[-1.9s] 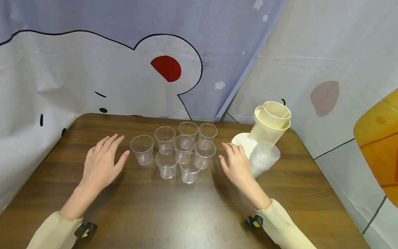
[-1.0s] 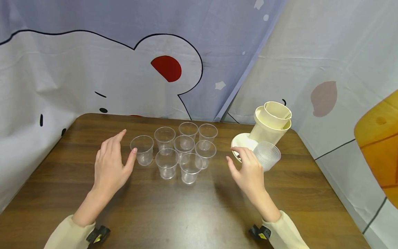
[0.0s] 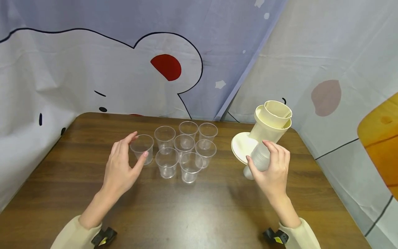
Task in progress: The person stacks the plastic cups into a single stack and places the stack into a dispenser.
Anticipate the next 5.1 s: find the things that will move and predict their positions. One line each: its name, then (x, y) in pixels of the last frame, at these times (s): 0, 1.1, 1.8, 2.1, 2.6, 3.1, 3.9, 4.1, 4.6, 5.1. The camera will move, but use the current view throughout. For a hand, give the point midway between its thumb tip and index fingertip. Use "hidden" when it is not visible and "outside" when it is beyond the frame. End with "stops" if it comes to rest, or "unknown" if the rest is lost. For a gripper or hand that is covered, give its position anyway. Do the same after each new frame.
left hand: (142, 143) (151, 147) (153, 150) (155, 154) (162, 161) (165, 161) (168, 161) (169, 161) (170, 162) (166, 160)
right hand: (255, 148) (268, 151) (263, 155) (261, 156) (259, 156) stops

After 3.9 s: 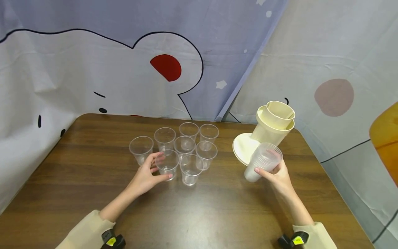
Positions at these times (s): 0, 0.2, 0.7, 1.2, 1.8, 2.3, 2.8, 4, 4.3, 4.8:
clear plastic cup: (167, 165) (167, 165) (168, 165) (164, 164) (164, 162) (165, 159) (163, 154) (189, 151) (196, 151) (209, 153)
left hand: (168, 163) (169, 163) (170, 164) (166, 162) (166, 161) (168, 157) (165, 152) (191, 149) (199, 150) (211, 152)

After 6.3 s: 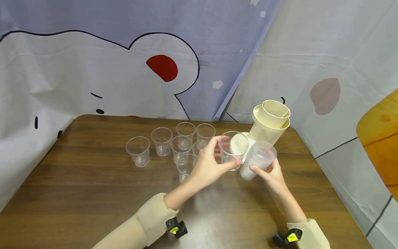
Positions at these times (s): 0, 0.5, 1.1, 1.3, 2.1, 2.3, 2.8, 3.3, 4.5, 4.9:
clear plastic cup: (233, 150) (241, 151) (246, 148) (248, 147) (254, 142) (255, 141) (260, 139) (264, 138) (271, 140) (270, 141)
left hand: (233, 149) (241, 149) (246, 146) (249, 145) (254, 140) (255, 138) (260, 137) (263, 134) (270, 136) (269, 137)

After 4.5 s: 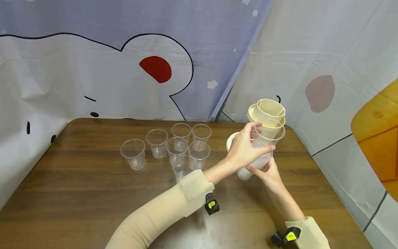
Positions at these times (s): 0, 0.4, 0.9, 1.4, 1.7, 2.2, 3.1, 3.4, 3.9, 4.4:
clear plastic cup: (266, 139) (265, 141) (264, 143) (263, 144) (262, 145) (262, 147) (261, 151) stops
left hand: (266, 135) (265, 136) (264, 138) (263, 140) (263, 142) (262, 145) stops

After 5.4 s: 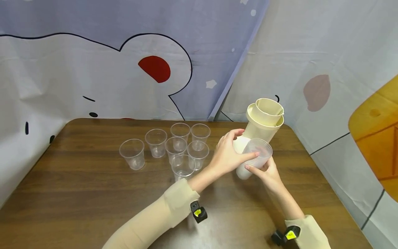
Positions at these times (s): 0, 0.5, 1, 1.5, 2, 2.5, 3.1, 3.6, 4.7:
left hand: (249, 141) (241, 142) (234, 144) (226, 144) (218, 145) (210, 146) (203, 147) (193, 148) (179, 158)

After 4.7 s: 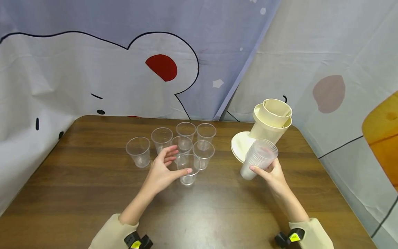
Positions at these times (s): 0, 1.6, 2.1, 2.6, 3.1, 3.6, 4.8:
clear plastic cup: (188, 170) (188, 170) (189, 170) (189, 171) (190, 172) (193, 173) (209, 170)
left hand: (184, 157) (188, 166) (190, 166) (190, 167) (190, 167) (193, 168) (208, 161)

